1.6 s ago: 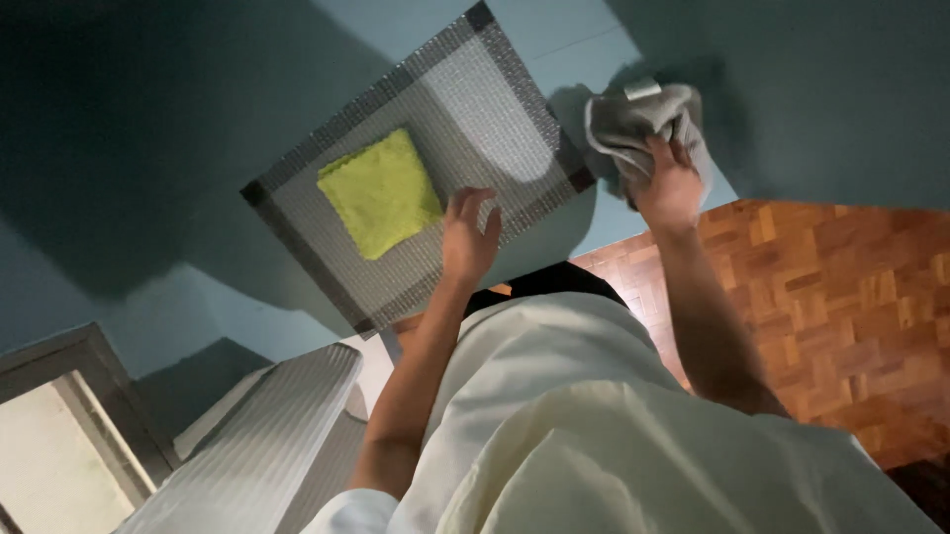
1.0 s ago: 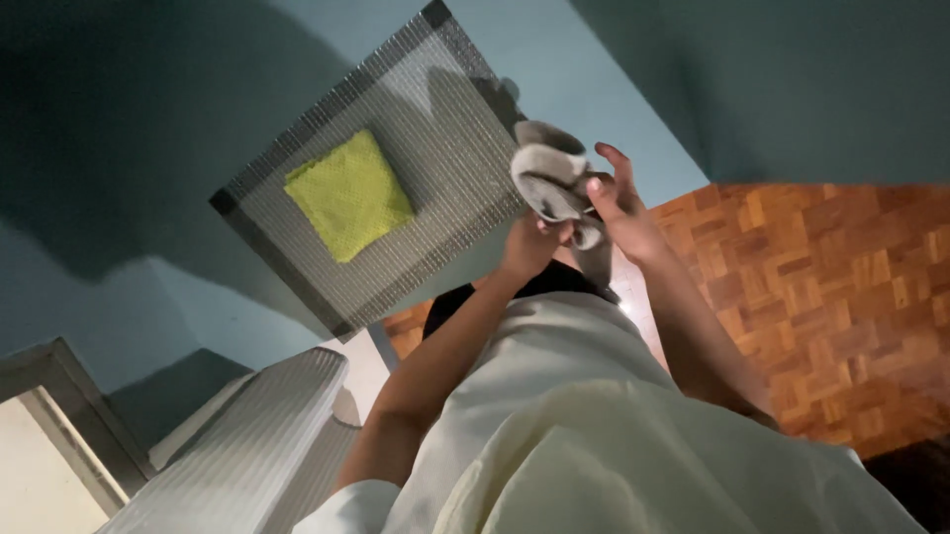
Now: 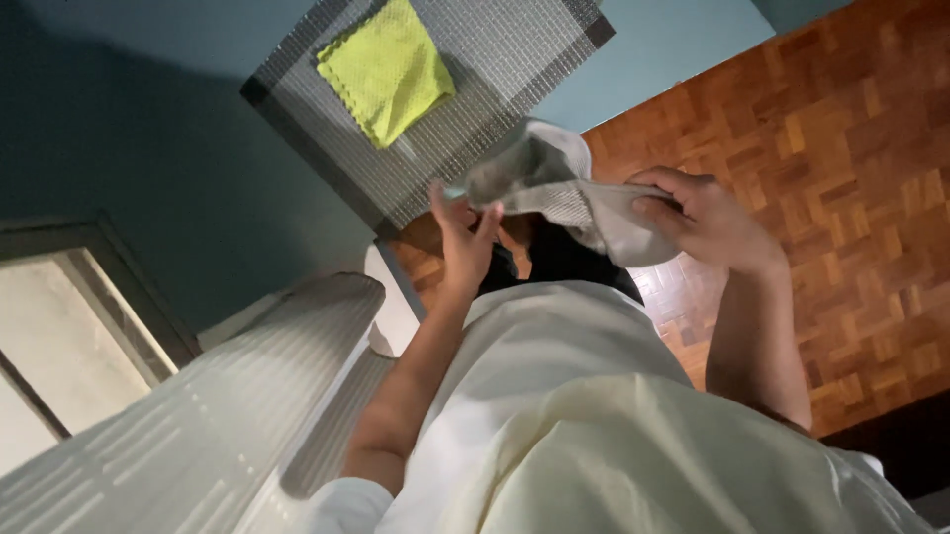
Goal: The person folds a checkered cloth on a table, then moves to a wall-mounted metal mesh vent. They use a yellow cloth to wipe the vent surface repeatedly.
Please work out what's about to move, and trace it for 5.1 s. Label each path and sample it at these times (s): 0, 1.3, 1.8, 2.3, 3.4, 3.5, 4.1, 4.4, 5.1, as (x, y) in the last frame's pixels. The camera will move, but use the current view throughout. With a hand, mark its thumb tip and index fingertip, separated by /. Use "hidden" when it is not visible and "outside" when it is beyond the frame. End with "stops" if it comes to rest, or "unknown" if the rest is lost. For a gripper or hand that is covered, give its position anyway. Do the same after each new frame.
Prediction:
gray cloth with hanging loop: (561, 196) (623, 225) (667, 243) (707, 269) (918, 379) (942, 372) outside outside outside
left hand: (499, 211)/(436, 189) (626, 271)/(600, 207) (623, 292)/(630, 258) (639, 285)/(647, 246) (742, 239)/(749, 228) (818, 267)/(828, 259) outside outside outside
right hand: (643, 207)/(632, 197) (651, 217)/(645, 202) (716, 233)/(722, 229) (782, 275)/(783, 276) (930, 399)/outside (941, 391)/outside outside outside outside

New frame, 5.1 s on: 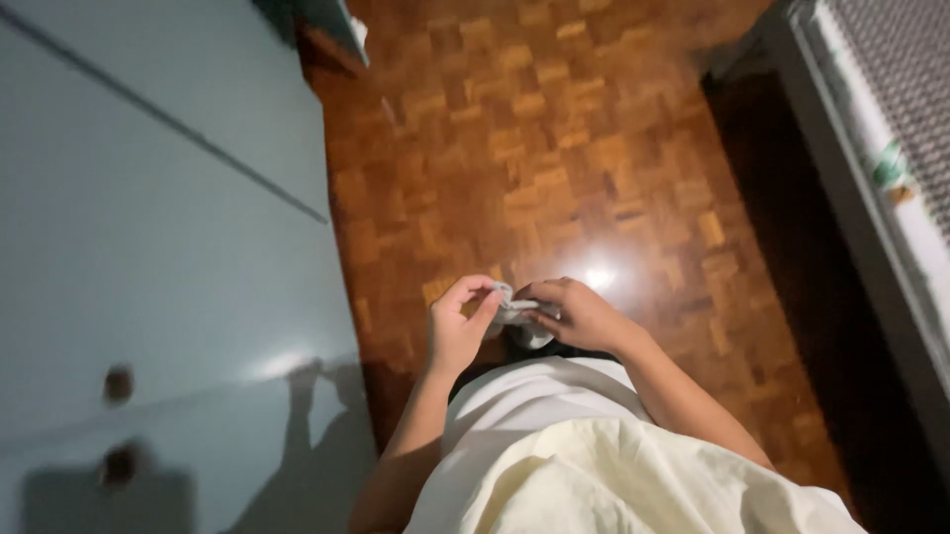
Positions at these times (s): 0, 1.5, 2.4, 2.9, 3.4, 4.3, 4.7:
gray cloth with hanging loop: (514, 311) outside outside outside outside outside outside
left hand: (502, 295)/(499, 288) outside outside outside outside outside outside
right hand: (527, 317)/(518, 304) outside outside outside outside outside outside

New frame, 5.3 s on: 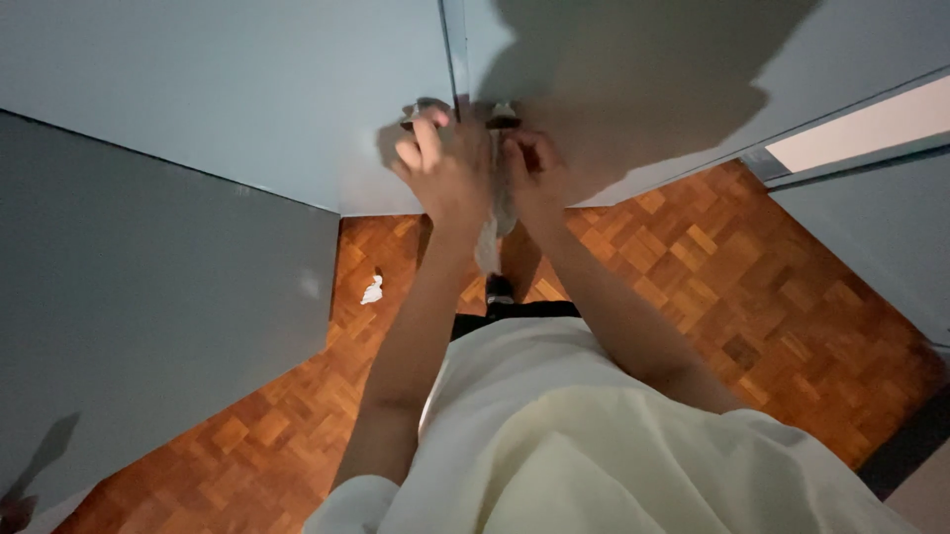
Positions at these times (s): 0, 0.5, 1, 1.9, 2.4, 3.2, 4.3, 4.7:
gray cloth with hanging loop: (497, 205) (503, 179) (509, 171) (542, 105) (542, 105) hidden hidden hidden
left hand: (458, 114)/(460, 127) (496, 190)/(478, 209) (482, 198)/(471, 177) (376, 422)/(347, 398) outside outside outside outside
right hand: (509, 141)/(509, 139) (510, 191)/(520, 131) (532, 148)/(551, 149) (359, 389)/(362, 372) outside outside outside outside

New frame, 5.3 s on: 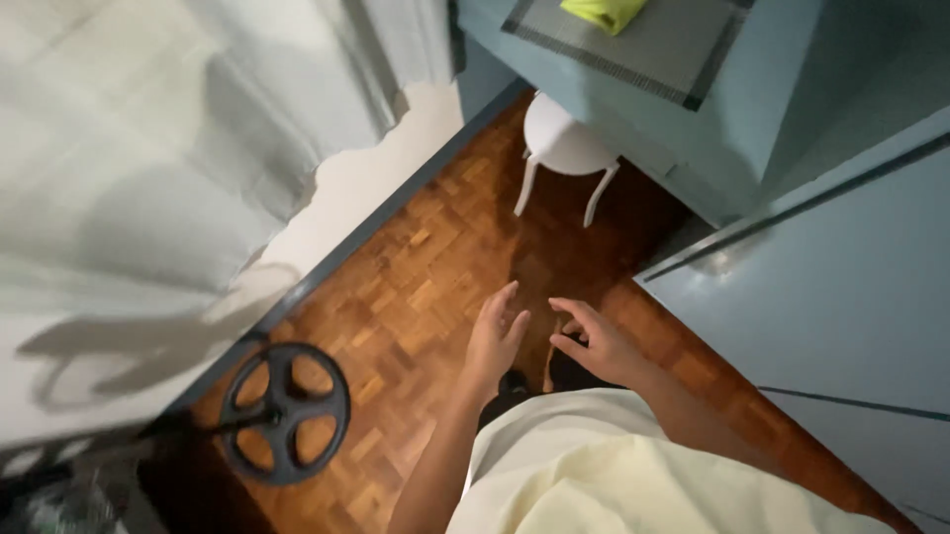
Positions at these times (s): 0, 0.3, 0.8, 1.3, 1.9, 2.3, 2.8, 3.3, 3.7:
yellow cloth: (603, 10) (603, 10) (603, 10) (603, 10) (628, 49) (578, 13) (673, 47) (665, 19) outside
left hand: (527, 318)/(516, 284) (523, 252)/(517, 226) (523, 118)/(512, 103) (521, 67)/(517, 47) (533, 56)/(542, 30) (550, 53)/(546, 23) (553, 31)/(562, 3) (559, 14)/outside (558, 16)/outside
right hand: (554, 340)/(553, 301) (554, 246)/(564, 213) (581, 91)/(604, 50) (589, 49)/(608, 0) (600, 64)/(624, 40) (557, 30)/outside (663, 49)/(673, 34) (634, 5)/(663, 6) outside

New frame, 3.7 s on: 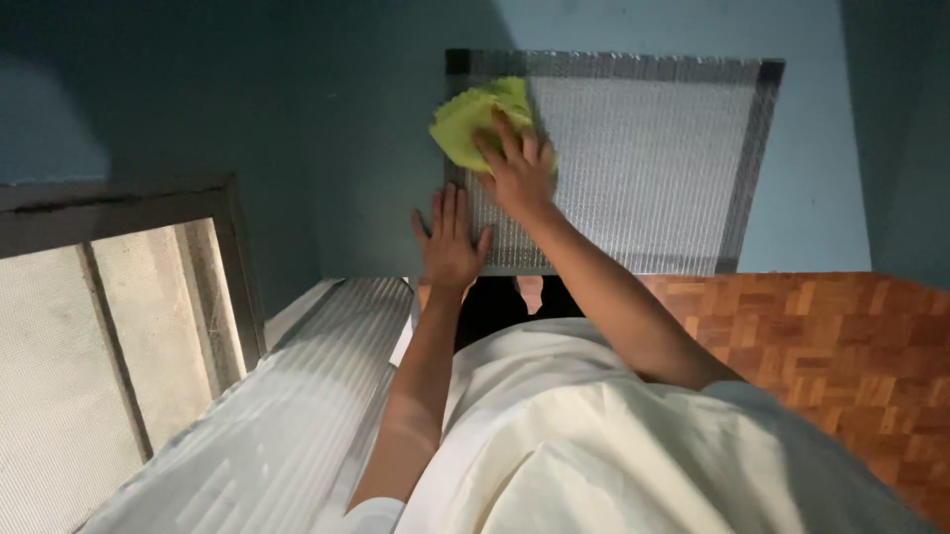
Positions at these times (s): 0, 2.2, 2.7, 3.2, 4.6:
yellow cloth: (487, 125) (626, 173) (538, 195) (584, 131) (570, 85)
gray woven placemat: (606, 166) (606, 166) (613, 171) (615, 136) (612, 151)
left hand: (490, 226)/(459, 192) (469, 222)/(473, 194) (458, 228)/(455, 200) (461, 240)/(453, 215) (477, 241)/(454, 221)
right hand: (491, 157)/(488, 118) (605, 215)/(621, 166) (506, 243)/(499, 203) (550, 157)/(555, 117) (534, 110)/(538, 73)

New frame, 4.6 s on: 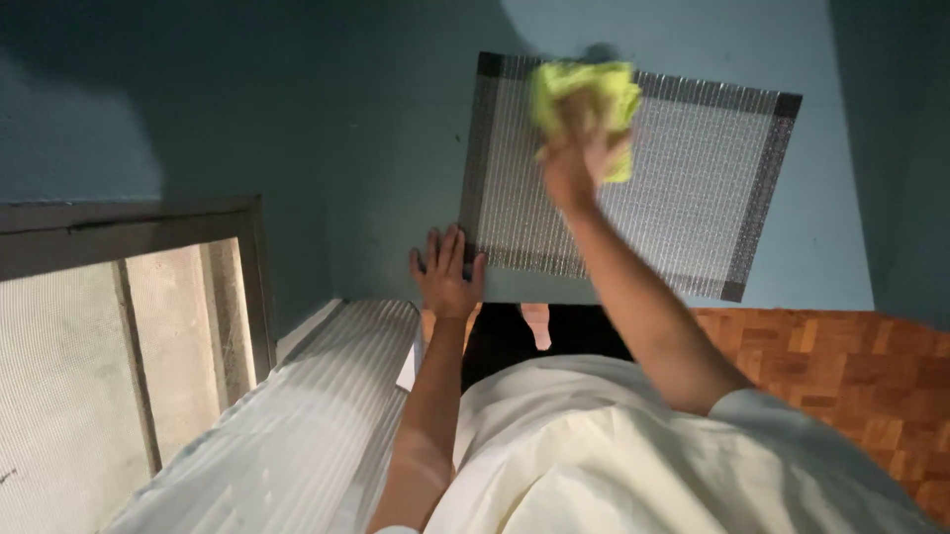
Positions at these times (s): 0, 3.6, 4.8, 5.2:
yellow cloth: (586, 114) (614, 233) (526, 181) (526, 242)
gray woven placemat: (623, 178) (637, 194) (625, 185) (623, 182)
right hand: (552, 133)/(559, 98) (633, 272)/(636, 257) (532, 203)/(522, 171) (521, 264)/(503, 256)

